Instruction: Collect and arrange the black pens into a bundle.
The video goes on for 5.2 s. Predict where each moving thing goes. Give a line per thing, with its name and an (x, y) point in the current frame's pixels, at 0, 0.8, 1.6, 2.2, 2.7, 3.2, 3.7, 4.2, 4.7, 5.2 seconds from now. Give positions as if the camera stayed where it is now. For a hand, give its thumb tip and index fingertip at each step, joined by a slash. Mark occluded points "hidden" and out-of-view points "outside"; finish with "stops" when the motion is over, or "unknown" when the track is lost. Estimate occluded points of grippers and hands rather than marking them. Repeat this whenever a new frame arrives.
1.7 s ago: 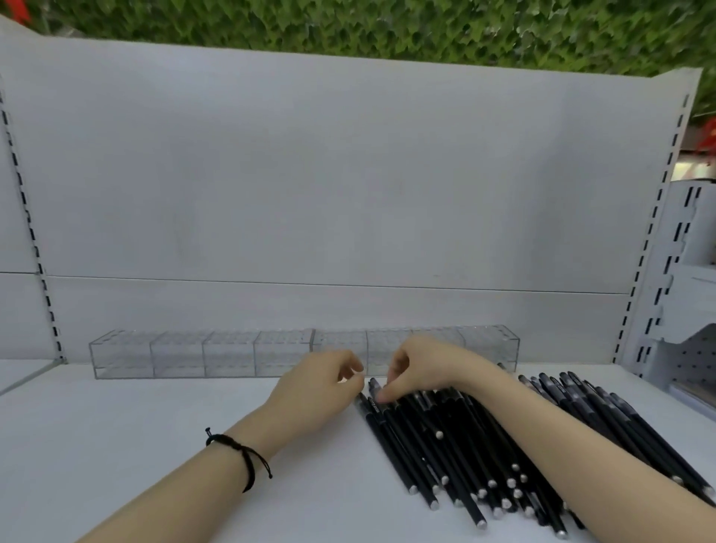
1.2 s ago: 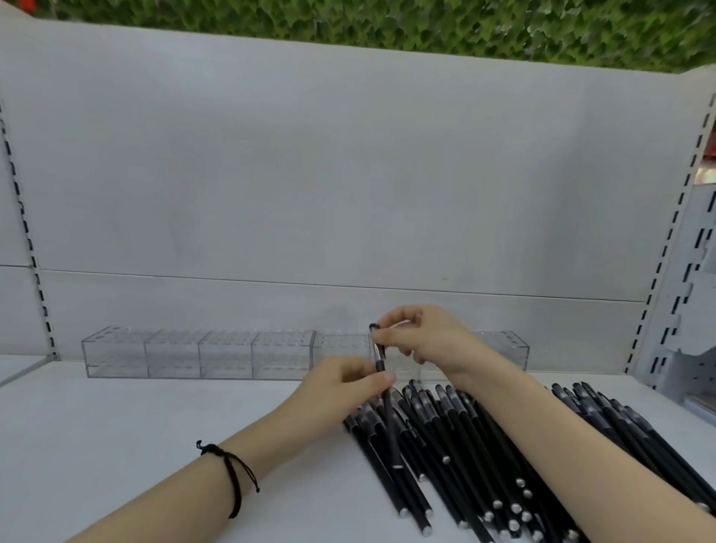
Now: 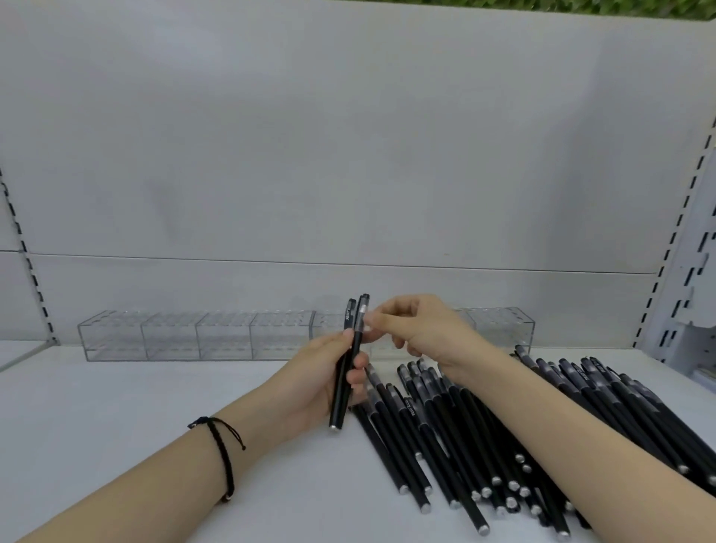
bundle of black pens: (347, 364) (334, 363) (305, 346) (316, 355) (328, 356) (310, 347) (320, 357) (325, 362) (322, 361) (317, 364)
left hand: (358, 327)/(382, 337) (348, 325)/(367, 340) (305, 313)/(325, 325) (332, 326)/(343, 334) (337, 301)/(350, 331) (335, 301)/(326, 326) (346, 318)/(343, 339) (347, 314)/(347, 338) (356, 321)/(346, 338) (346, 324)/(345, 340)
right hand: (365, 314)/(368, 322) (361, 323)/(366, 324) (351, 404)/(362, 373) (350, 340)/(352, 331) (338, 309)/(347, 319) (366, 402)/(384, 374) (354, 335)/(362, 325) (373, 347)/(394, 351) (378, 392)/(410, 381) (369, 362)/(377, 351)

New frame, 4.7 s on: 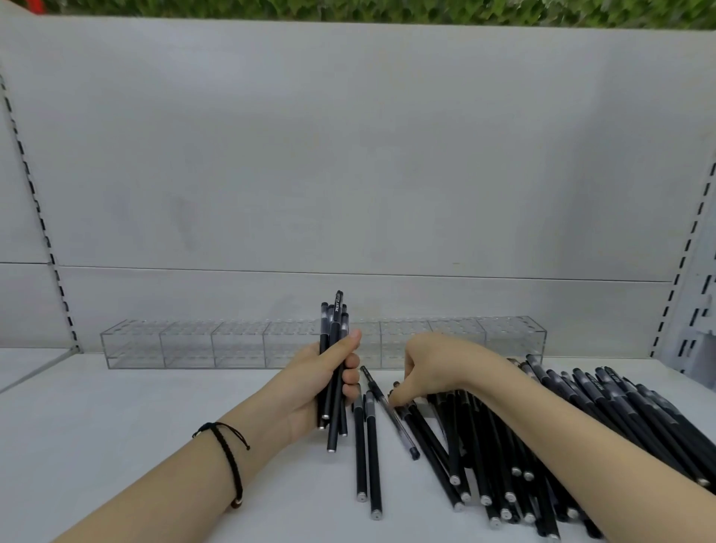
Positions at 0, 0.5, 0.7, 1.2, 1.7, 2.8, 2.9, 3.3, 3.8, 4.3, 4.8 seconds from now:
bundle of black pens: (333, 369) (329, 372) (340, 374) (347, 368) (306, 376) (303, 380) (311, 381) (330, 378) (323, 348) (325, 358) (133, 378)
left hand: (367, 330)/(357, 347) (357, 334)/(356, 349) (369, 339)/(377, 353) (373, 317)/(376, 339) (321, 338)/(326, 345) (324, 335)/(326, 346) (329, 340)/(333, 348) (348, 347)/(365, 343) (360, 350)/(348, 333) (353, 376)/(339, 363) (112, 392)/(120, 327)
right hand: (389, 401)/(421, 390) (380, 371)/(388, 360) (373, 332)/(377, 329) (353, 309)/(360, 312) (336, 411)/(382, 400) (355, 380)/(360, 372) (358, 351)/(361, 346) (350, 324)/(352, 319) (335, 297)/(344, 271) (332, 316)/(339, 290) (207, 400)/(210, 404)

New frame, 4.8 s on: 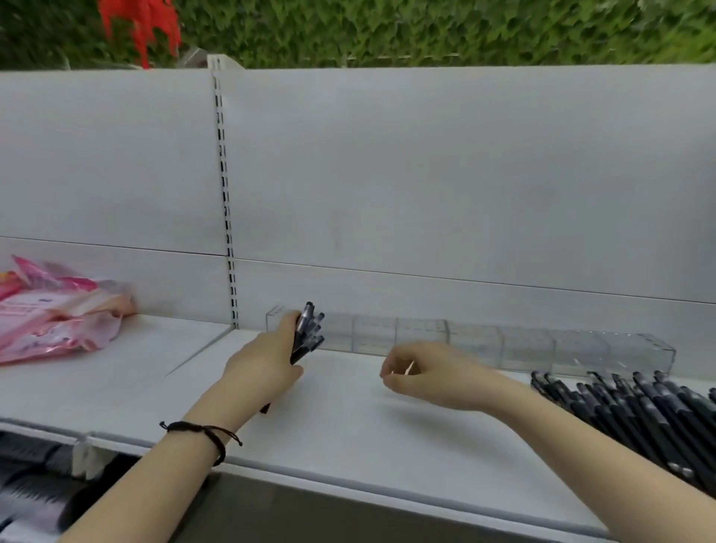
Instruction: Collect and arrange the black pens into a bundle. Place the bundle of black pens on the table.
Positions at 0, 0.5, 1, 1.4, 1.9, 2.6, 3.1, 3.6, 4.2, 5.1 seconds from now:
bundle of black pens: (292, 353) (281, 361) (277, 363) (254, 367) stops
bundle of black pens: hidden hidden hidden hidden hidden hidden (595, 398) (545, 373) (544, 380) (543, 353)
left hand: (296, 360)/(298, 310) (280, 358)/(261, 340) (289, 350)/(269, 341) (377, 371)/(371, 356) (518, 379)/(505, 350) (566, 348)/(545, 341) (567, 343)/(581, 364) (551, 343)/(570, 351) (552, 346)/(570, 356) (551, 326)/(558, 333)
right hand: (385, 373)/(382, 377) (308, 377)/(309, 372) (326, 376)/(327, 368) (409, 373)/(407, 353) (567, 373)/(553, 354) (577, 377)/(580, 381) (577, 341)/(570, 335) (586, 402)/(566, 384) (588, 372)/(571, 346) (579, 389)/(562, 376)

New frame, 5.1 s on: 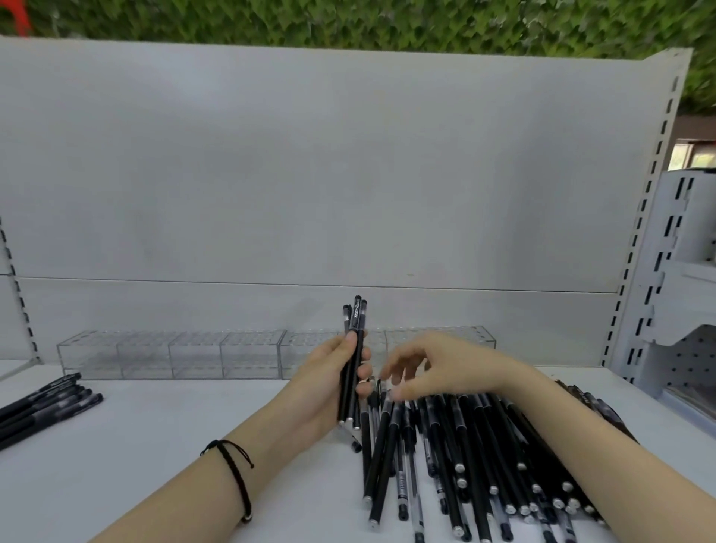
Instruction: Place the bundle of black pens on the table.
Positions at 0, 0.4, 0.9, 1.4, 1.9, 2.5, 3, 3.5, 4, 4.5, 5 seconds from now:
bundle of black pens: (352, 360) (342, 374) (338, 387) (352, 394) (335, 381) (319, 390) (309, 402) (300, 401) (295, 391) (290, 387) (325, 391)
left hand: (360, 330)/(370, 337) (352, 338)/(364, 348) (358, 347)/(362, 368) (376, 356)/(385, 373) (364, 345)/(365, 365) (351, 356)/(346, 377) (338, 369)/(336, 384) (325, 368)/(322, 386) (311, 357)/(312, 370) (304, 350)/(307, 365) (349, 357)/(352, 372)
right hand: (388, 396)/(378, 382) (393, 415)/(369, 398) (402, 417)/(381, 405) (388, 372)/(383, 352) (399, 415)/(384, 396) (368, 404)/(365, 394) (343, 414)/(362, 406) (340, 422)/(369, 397) (326, 433)/(355, 409) (333, 416)/(345, 399) (360, 349)/(366, 338)

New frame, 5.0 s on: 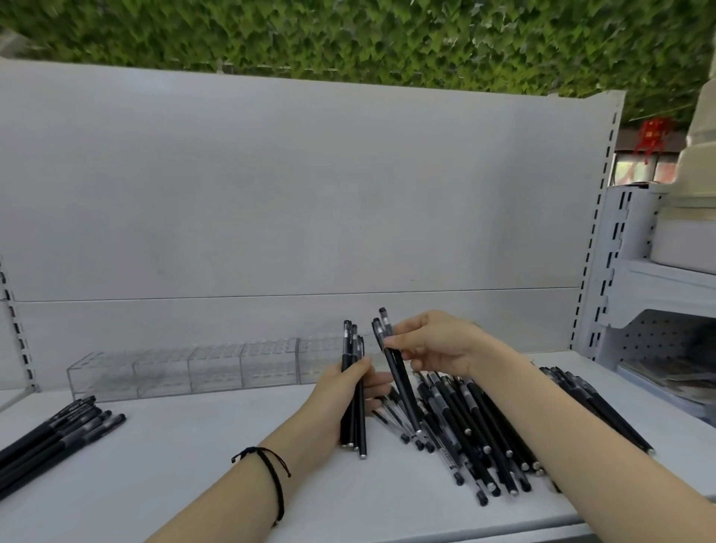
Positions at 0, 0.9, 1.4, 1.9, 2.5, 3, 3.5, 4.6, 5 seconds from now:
bundle of black pens: (352, 389) (397, 379) (395, 379) (391, 381) (385, 378) (391, 373) (392, 373) (373, 377) (372, 380)
left hand: (371, 356)/(376, 370) (423, 348)/(422, 360) (418, 349)/(418, 359) (413, 351)/(416, 360) (406, 346)/(411, 361) (403, 342)/(421, 358) (416, 345)/(420, 354) (401, 341)/(391, 362) (400, 345)/(394, 356)
right hand: (382, 348)/(384, 339) (438, 357)/(462, 373) (442, 381)/(467, 369) (438, 392)/(441, 371) (414, 346)/(420, 337) (393, 336)/(400, 332) (401, 323)/(408, 343) (407, 383)/(425, 377) (404, 375)/(427, 368)

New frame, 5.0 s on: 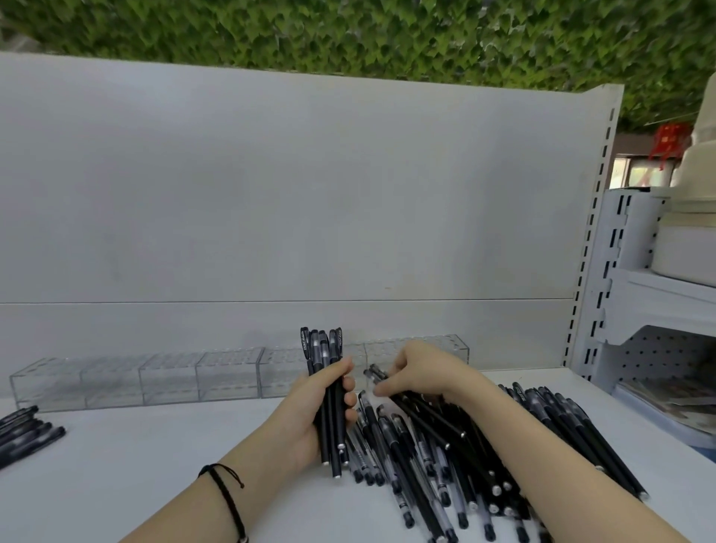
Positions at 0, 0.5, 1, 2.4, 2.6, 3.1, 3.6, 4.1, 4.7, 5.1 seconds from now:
bundle of black pens: (328, 399) (349, 398) (324, 393) (319, 397) (318, 397) (319, 397) (346, 404) (346, 403) (293, 396) (273, 386)
left hand: (361, 360)/(355, 371) (370, 360)/(393, 382) (366, 359)/(353, 373) (354, 368)/(341, 381) (354, 368)/(341, 380) (352, 367)/(345, 381) (377, 372)/(399, 385) (383, 380)/(384, 390) (341, 402)/(332, 381) (308, 393)/(291, 377)
right hand: (370, 392)/(395, 385) (352, 341)/(365, 352) (371, 398)/(403, 402) (371, 424)/(385, 410) (368, 425)/(385, 414) (366, 395)/(387, 392) (366, 350)/(377, 358) (353, 343)/(366, 349) (301, 359)/(310, 348) (304, 354)/(310, 359)

